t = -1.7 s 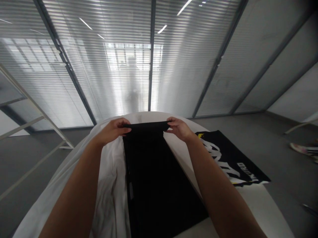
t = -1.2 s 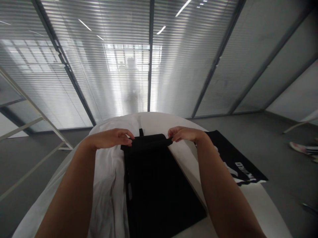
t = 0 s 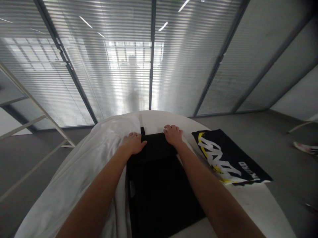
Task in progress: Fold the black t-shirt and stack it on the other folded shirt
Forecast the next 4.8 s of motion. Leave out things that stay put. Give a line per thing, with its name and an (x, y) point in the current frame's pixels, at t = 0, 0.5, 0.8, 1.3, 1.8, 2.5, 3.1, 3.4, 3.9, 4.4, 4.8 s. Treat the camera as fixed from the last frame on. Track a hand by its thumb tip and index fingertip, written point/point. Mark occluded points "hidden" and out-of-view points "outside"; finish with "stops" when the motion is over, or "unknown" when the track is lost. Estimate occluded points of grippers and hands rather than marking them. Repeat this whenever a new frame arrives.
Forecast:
plain black t-shirt: (159, 184) (159, 185) (159, 175) (156, 159) (160, 165) (159, 167) (156, 170) (160, 176) (164, 177) (161, 176) (161, 176)
left hand: (147, 140)/(142, 136) (131, 141)/(130, 141) (133, 133)/(133, 132) (138, 125)/(137, 123) (135, 131)/(138, 130) (141, 142)/(139, 143) (148, 150)/(144, 149) (160, 169)/(157, 154) (160, 182)/(157, 162) (142, 166)/(140, 152) (136, 163)/(133, 152)
right hand: (164, 129)/(165, 128) (161, 138)/(159, 135) (164, 132)/(164, 129) (169, 126)/(170, 123) (184, 135)/(183, 135) (165, 140)/(166, 140) (161, 162)/(161, 147) (164, 170)/(164, 153) (175, 167)/(183, 155) (184, 166)/(186, 159) (185, 164)/(185, 156)

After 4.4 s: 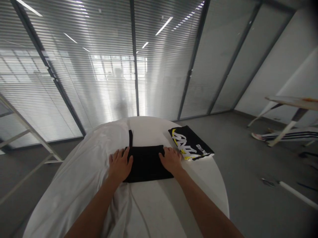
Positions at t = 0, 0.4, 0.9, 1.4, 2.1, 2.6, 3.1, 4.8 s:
plain black t-shirt: (147, 164) (146, 164) (146, 164) (148, 161) (181, 109) (190, 138) stops
white t-shirt: (89, 174) (89, 174) (89, 174) (89, 174) (89, 174) (89, 174) (89, 174) (98, 179)
left hand: (131, 156)/(129, 147) (126, 154)/(124, 148) (122, 157)/(120, 150) (121, 157)/(120, 150) (121, 157)/(119, 151) (121, 157)/(119, 150) (121, 157)/(120, 150) (114, 140)/(115, 141)
right hand: (161, 153)/(163, 149) (161, 151)/(162, 146) (158, 151)/(156, 149) (159, 145)/(157, 142) (194, 109)/(197, 105) (200, 147)/(205, 145) (202, 137)/(203, 133) (151, 156)/(151, 149)

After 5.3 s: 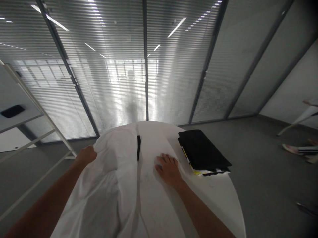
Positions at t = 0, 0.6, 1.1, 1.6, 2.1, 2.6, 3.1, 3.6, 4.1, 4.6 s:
white t-shirt: (105, 182) (114, 188) (115, 188) (118, 195) (127, 185) (133, 192) (130, 181) (133, 180) (136, 178) (137, 179)
left hand: (94, 154)/(95, 153) (141, 151)/(141, 146) (113, 174)/(108, 181) (135, 168)/(133, 175) (132, 147)/(131, 151) (156, 161)/(156, 151) (161, 179)/(162, 169) (133, 152)/(134, 154) (138, 144)/(138, 145) (142, 150)/(137, 148)
right hand: (157, 166)/(158, 158) (164, 164)/(160, 158) (146, 163)/(144, 162) (138, 163)/(138, 166) (150, 159)/(148, 161) (153, 147)/(151, 148) (141, 153)/(142, 148) (151, 133)/(149, 138) (151, 147)/(151, 138) (151, 135)/(151, 140)

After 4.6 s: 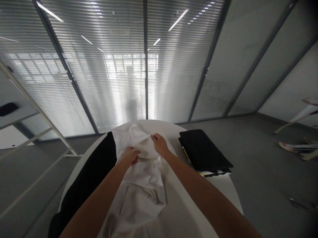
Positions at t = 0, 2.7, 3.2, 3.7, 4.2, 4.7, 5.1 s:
white t-shirt: (138, 182) (149, 167) (150, 167) (153, 164) (150, 169) (149, 177) (156, 189)
left hand: (142, 151)/(137, 148) (87, 145)/(87, 144) (127, 160)/(130, 155) (126, 160)/(130, 155) (126, 160)/(129, 155) (122, 167)/(125, 163) (124, 191)/(129, 179)
right hand: (152, 135)/(152, 140) (197, 130)/(201, 124) (166, 139)/(165, 139) (167, 123)/(169, 120) (163, 175)/(156, 170) (171, 213)/(166, 210) (212, 221)/(207, 229)

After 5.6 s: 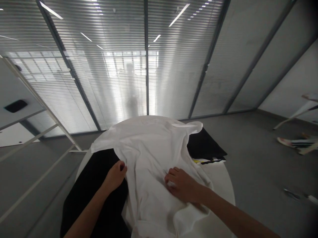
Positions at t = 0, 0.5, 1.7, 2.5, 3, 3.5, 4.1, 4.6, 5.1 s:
white t-shirt: (154, 175) (150, 177) (147, 182) (145, 182) (146, 180) (152, 181) (155, 178) (155, 167) (155, 165)
left hand: (125, 165)/(124, 168) (115, 165)/(117, 159) (88, 231)/(99, 207) (76, 224)/(80, 225) unknown
right hand: (170, 186)/(167, 184) (170, 184)/(168, 184) (169, 183)/(168, 184) (169, 184)/(167, 184) (173, 191)/(168, 187) (216, 231)/(192, 216) (206, 185)/(199, 184) (183, 123)/(183, 119) (197, 120)/(198, 120)

